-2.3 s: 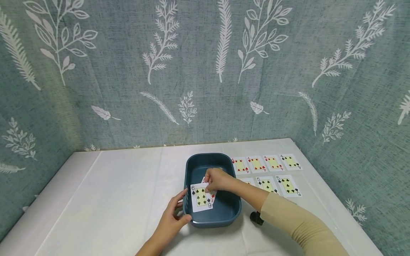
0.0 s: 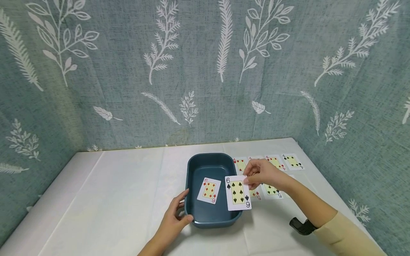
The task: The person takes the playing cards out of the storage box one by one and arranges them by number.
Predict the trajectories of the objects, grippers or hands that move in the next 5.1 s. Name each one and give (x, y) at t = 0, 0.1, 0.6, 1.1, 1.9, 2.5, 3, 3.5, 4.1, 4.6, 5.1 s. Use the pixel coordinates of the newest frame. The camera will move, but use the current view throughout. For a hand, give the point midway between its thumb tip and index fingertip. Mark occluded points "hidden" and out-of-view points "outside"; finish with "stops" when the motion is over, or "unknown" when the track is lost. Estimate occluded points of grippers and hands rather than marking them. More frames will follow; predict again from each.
six of spades playing card: (238, 193) (241, 194) (258, 201) (261, 211) (260, 218) stops
right hand: (239, 179) (242, 180) (259, 188) (264, 197) (259, 203) (258, 205) (257, 206) (256, 199) (248, 183) (238, 177) (227, 172)

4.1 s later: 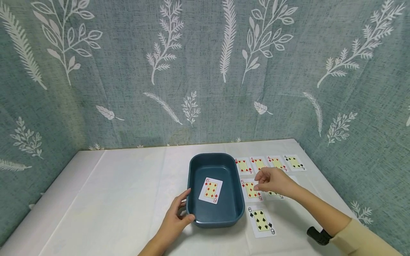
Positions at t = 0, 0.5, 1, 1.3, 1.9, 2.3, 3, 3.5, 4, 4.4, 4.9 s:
right hand: (250, 184) (240, 177) (229, 172) (221, 173) (211, 179) (208, 182) (208, 185) (208, 185) (208, 182) (208, 178) (205, 175)

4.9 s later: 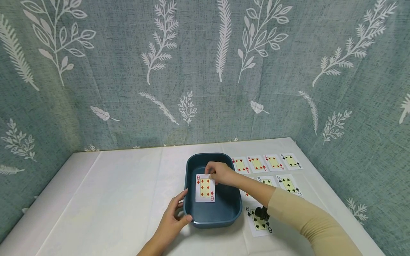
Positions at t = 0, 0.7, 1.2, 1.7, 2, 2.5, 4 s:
six of diamonds playing card: (205, 188) (211, 179) (224, 183) (238, 193) (251, 199) (270, 208) hidden
right hand: (202, 175) (209, 166) (220, 168) (234, 178) (245, 184) (262, 191) unknown

